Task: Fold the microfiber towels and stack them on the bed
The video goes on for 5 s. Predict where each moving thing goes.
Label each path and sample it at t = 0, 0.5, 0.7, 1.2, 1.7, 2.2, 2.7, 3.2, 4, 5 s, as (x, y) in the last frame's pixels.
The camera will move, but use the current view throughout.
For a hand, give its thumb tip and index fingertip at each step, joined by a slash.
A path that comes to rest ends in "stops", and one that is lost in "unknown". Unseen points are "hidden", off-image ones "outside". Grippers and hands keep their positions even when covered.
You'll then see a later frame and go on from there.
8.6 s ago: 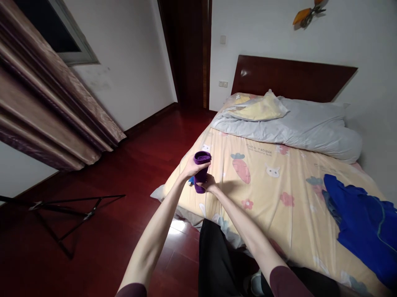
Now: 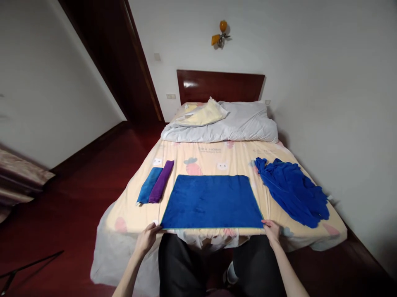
left hand: (156, 228)/(163, 227) (179, 209)/(181, 206) (195, 202)/(196, 194) (196, 206)/(196, 197) (181, 205)/(178, 196) (179, 205)/(177, 196) (179, 205)/(177, 196) (180, 204)/(177, 195) (179, 205)/(177, 195) (216, 204)/(218, 195)
right hand: (264, 222)/(262, 220) (239, 204)/(238, 198) (208, 201)/(208, 192) (208, 205)/(208, 196) (248, 202)/(251, 194) (231, 191)/(233, 184) (200, 192)/(200, 184) (232, 182)/(232, 176) (238, 193)/(239, 185) (231, 204)/(232, 195)

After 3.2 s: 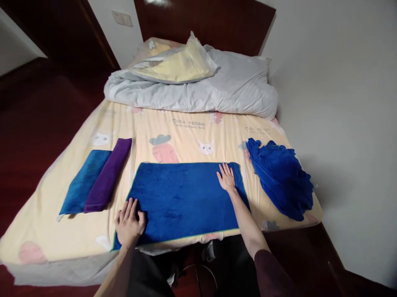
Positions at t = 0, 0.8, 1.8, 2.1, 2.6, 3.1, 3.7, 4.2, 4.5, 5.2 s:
left hand: (142, 212)/(138, 199) (142, 212)/(137, 198) (197, 207)/(200, 194) (196, 191)/(197, 179) (160, 171)/(157, 161) (137, 189)/(131, 178) (127, 240)/(130, 224) outside/(126, 282) outside/(148, 277) (192, 267)/(194, 254)
right hand: (218, 173)/(220, 165) (226, 187)/(227, 177) (216, 203)/(219, 192) (216, 203)/(218, 191) (216, 202)/(219, 191) (216, 203)/(219, 191) (221, 206)/(223, 195) (247, 229)/(249, 215) (245, 249)/(242, 237) (242, 256)/(237, 250)

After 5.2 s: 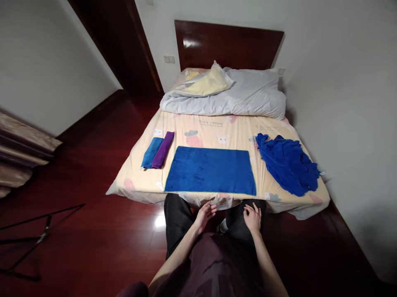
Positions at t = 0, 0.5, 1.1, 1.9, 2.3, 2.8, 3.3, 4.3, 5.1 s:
blue microfiber towel with green trim: (211, 170) (211, 170) (211, 170) (211, 170) (211, 169) (211, 165) (209, 163) (196, 138) (214, 189)
left hand: (210, 205)/(211, 201) (209, 196)/(210, 193) (210, 191)/(212, 188) (212, 193)/(213, 190) (212, 194)/(212, 192) (210, 196)/(211, 194) (186, 178)/(186, 181) (124, 109)/(127, 109) (177, 161)/(176, 164)
right hand: (246, 210)/(243, 208) (245, 210)/(242, 208) (230, 165)/(227, 164) (210, 147)/(211, 149) (211, 145)/(210, 144) (212, 138)/(212, 137) (222, 120)/(224, 120) (262, 109)/(266, 106) (257, 164)/(260, 163)

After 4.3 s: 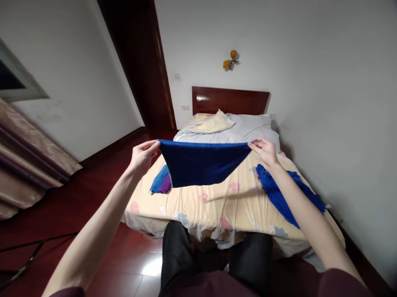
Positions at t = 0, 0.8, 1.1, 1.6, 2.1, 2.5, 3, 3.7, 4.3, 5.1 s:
blue microfiber towel with green trim: (203, 162) (216, 209) (218, 168) (216, 194) (216, 197) (215, 202) (214, 201) (214, 204) (214, 205) (213, 193)
left hand: (161, 143)/(160, 142) (186, 182)/(184, 185) unknown
right hand: (248, 144)/(252, 142) (252, 187)/(256, 187) (252, 165)/(255, 166) (238, 214)/(242, 216) (241, 218)/(247, 219) (243, 221)/(247, 223) (237, 199)/(241, 201) (233, 184)/(236, 187) (232, 187)/(233, 186) (221, 182)/(222, 177)

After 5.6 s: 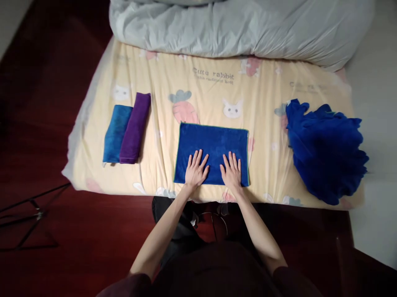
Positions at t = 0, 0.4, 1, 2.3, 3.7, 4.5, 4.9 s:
blue microfiber towel with green trim: (212, 154) (212, 154) (212, 154) (213, 163) (213, 170) stops
left hand: (209, 168)/(210, 155) (188, 185)/(187, 172) (184, 185)/(194, 172) (177, 192)/(182, 185) (175, 192)/(176, 195) (175, 189)/(175, 187) (174, 188)/(175, 186)
right hand: (220, 167)/(222, 155) (243, 186)/(244, 174) (242, 188)/(234, 177) (250, 194)/(245, 188) (251, 186)/(249, 184) stops

